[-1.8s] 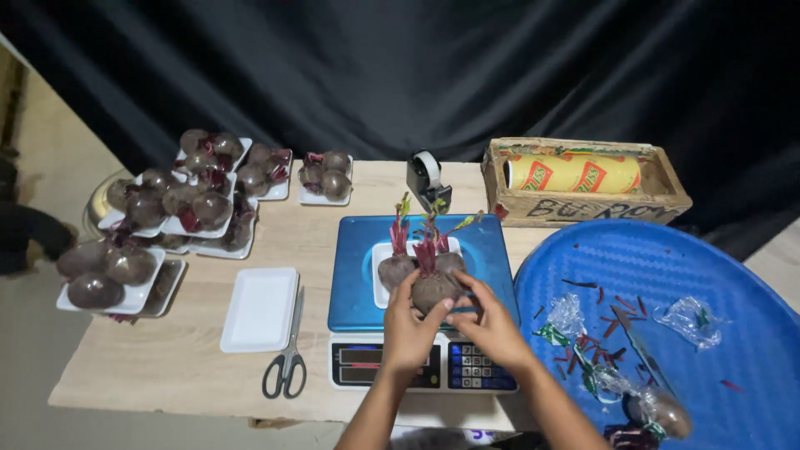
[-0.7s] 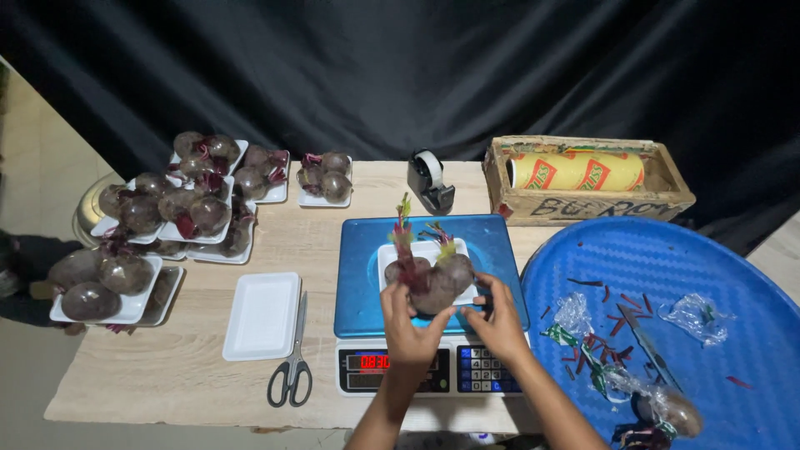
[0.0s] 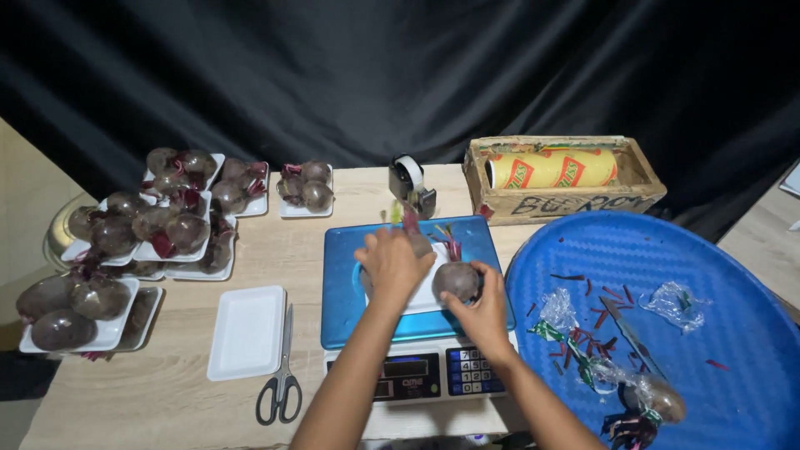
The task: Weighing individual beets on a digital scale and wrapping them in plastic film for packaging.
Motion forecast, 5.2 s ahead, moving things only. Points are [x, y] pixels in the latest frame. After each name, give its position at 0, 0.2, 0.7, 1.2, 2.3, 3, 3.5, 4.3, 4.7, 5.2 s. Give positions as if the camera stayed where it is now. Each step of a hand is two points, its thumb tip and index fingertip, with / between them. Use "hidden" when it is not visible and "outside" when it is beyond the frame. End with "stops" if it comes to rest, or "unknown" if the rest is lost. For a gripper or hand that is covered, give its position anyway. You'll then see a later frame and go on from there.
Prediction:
large beet with long red stems: [368, 276] [368, 276] [368, 276] [368, 276] [389, 277] [390, 283] stops
round beet with short dark stems: [456, 283] [444, 287] [448, 284] [448, 284] [446, 288] [439, 289] stops
left hand: [438, 257]/[402, 240] [432, 249]/[408, 249] [287, 270]/[285, 257] [103, 394]/[91, 395] [405, 297]/[386, 260] [371, 279]/[370, 289] [403, 290]/[371, 295] [410, 295]/[373, 292] [409, 305]/[375, 293] [420, 255]/[396, 243]
right hand: [444, 297]/[473, 264] [431, 304]/[460, 269] [493, 288]/[520, 259] [587, 270]/[592, 256] [446, 313]/[453, 263] [433, 306]/[455, 277] [442, 308]/[458, 275] [441, 318]/[456, 283] [453, 307]/[456, 283] [485, 365]/[476, 366]

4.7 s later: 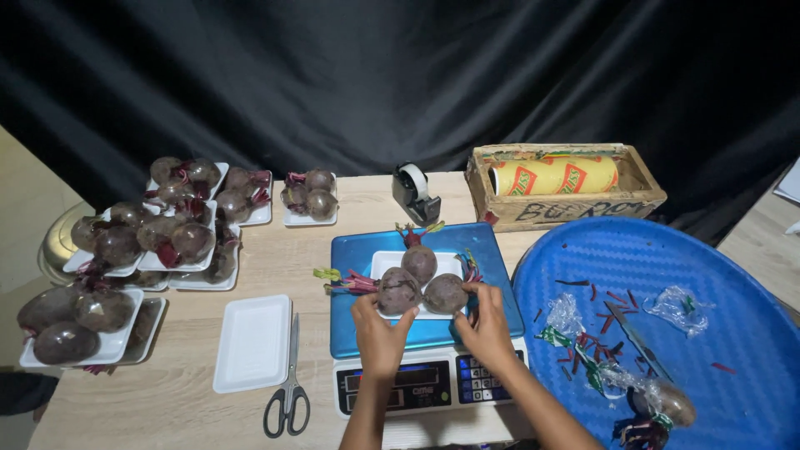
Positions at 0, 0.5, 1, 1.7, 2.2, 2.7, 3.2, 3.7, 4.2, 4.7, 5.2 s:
large beet with long red stems: [398, 291] [395, 292] [391, 293] [398, 283] [401, 286] [392, 287] [570, 302] [594, 291] [598, 299] stops
left hand: [415, 311]/[381, 300] [427, 261]/[403, 250] [413, 276]/[385, 255] [438, 315]/[426, 266] [418, 326]/[404, 276] [417, 301]/[373, 273] [589, 327]/[556, 286] [596, 315]/[600, 274] [584, 387]/[587, 372] [610, 436]/outside [686, 429]/[643, 386]
right hand: [460, 313]/[462, 288] [494, 370]/[484, 372] [697, 423]/[691, 414] [659, 358]/[651, 352] [655, 359]/[647, 353] [652, 359]/[643, 353] [666, 360]/[656, 356] [761, 419]/[750, 412] [710, 385]/[700, 383] [716, 408]/[703, 404] [657, 420]/[657, 376]

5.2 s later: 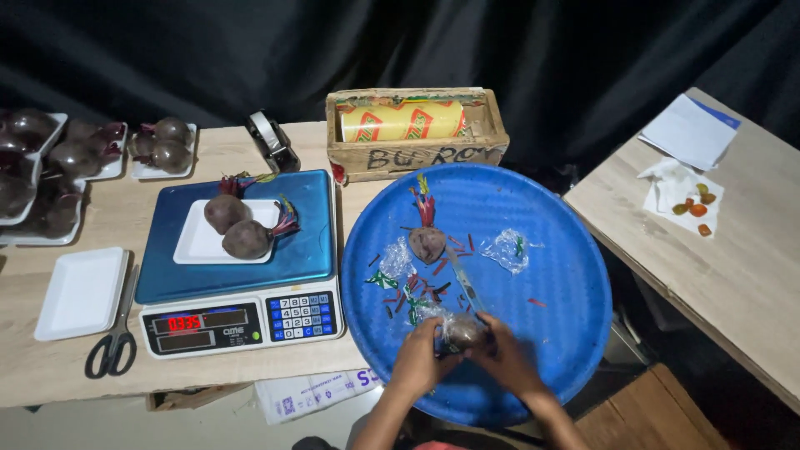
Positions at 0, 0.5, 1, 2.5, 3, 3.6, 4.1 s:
left hand: [468, 357]/[446, 322] [415, 349]/[405, 329] outside outside outside outside outside
right hand: [468, 353]/[478, 314] [466, 335]/[456, 297] [310, 408]/[295, 388] outside outside outside outside

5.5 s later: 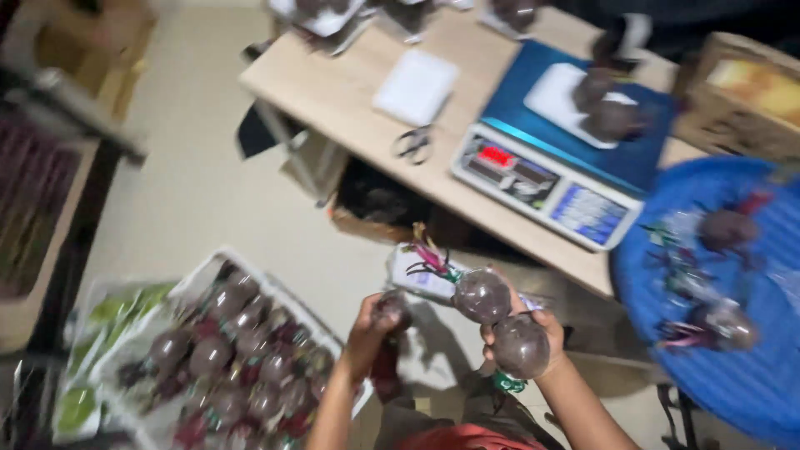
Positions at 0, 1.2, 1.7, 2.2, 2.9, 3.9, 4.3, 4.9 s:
film-wrapped beet with green tape: [520, 346] [788, 323] stops
film-wrapped beet with green tape: [482, 296] outside outside stops
film-wrapped beet with thick leafy stems: [389, 312] [658, 241] [664, 224] [664, 216] [726, 221] [715, 227] [722, 237] outside
small knife: hidden [750, 292] [750, 292] [750, 292] hidden hidden [725, 286] outside
strip of green tape: hidden [679, 252] [691, 230] [691, 222] [758, 213] [736, 203] [746, 210] outside
left hand: [394, 318]/[390, 297] [645, 238]/[644, 235] [654, 222]/[656, 217] [653, 218]/[656, 206] [744, 236]/[713, 195] [694, 197]/[743, 230] [706, 201]/[746, 222] outside
right hand: [535, 316]/[492, 269] outside unknown

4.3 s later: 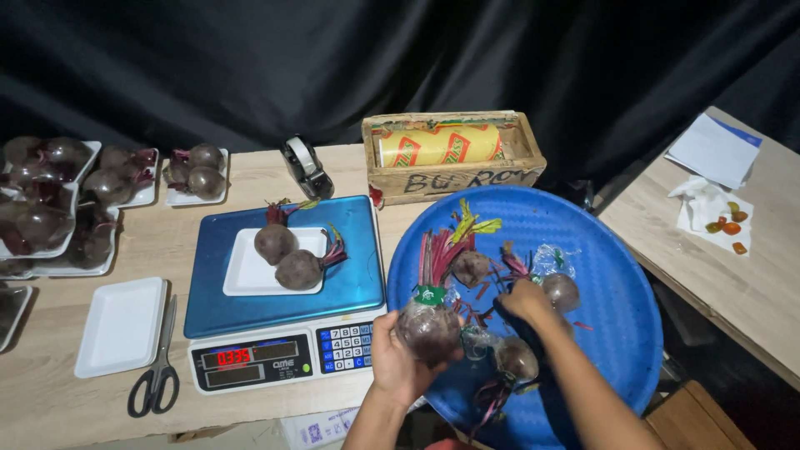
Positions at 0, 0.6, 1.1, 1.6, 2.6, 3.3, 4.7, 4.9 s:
film-wrapped beet with thick leafy stems: [428, 331] [446, 312] [446, 325] [439, 326] [445, 325] [436, 323] [411, 319] [414, 322]
small knife: [502, 304] [544, 285] [490, 321] [481, 325] [472, 312] [475, 310] [464, 299] hidden
strip of green tape: [430, 295] [448, 290] [448, 295] [445, 297] [451, 295] [445, 293] [423, 282] [424, 286]
left hand: [395, 311]/[438, 302] [435, 318]/[437, 279] [416, 311]/[437, 287] [418, 306]/[436, 289] [433, 310]/[447, 310] [434, 311]/[440, 305] [390, 302]/[412, 288] [395, 306]/[416, 292]
right hand: [497, 296]/[515, 300] [536, 301]/[550, 247] [489, 338]/[474, 286] [485, 345]/[470, 288] [467, 322]/[458, 278] [466, 318]/[453, 275] [466, 313]/[465, 288] [459, 304]/[458, 303]

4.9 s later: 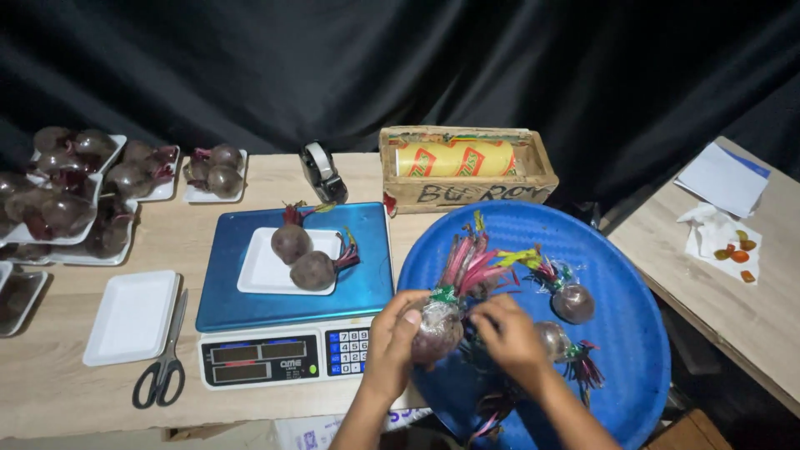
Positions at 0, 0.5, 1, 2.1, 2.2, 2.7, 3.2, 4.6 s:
film-wrapped beet with thick leafy stems: [432, 330] [442, 332] [420, 313] [426, 327] [428, 325] [455, 338] [458, 363] [423, 304]
strip of green tape: [444, 295] [452, 300] [422, 278] [434, 296] [437, 293] [476, 309] [473, 317] hidden
left hand: [416, 312]/[435, 300] [428, 320]/[439, 303] [390, 288]/[416, 283] [396, 295]/[424, 294] [398, 295]/[424, 296] [447, 310]/[451, 308] [476, 373]/[471, 338] [418, 298]/[411, 286]
right hand: [474, 316]/[471, 316] [472, 309]/[472, 308] [495, 318]/[489, 319] [481, 286]/[474, 277] [536, 279]/[524, 239] [487, 314]/[492, 311] [468, 297]/[477, 298] [483, 325]/[480, 330]

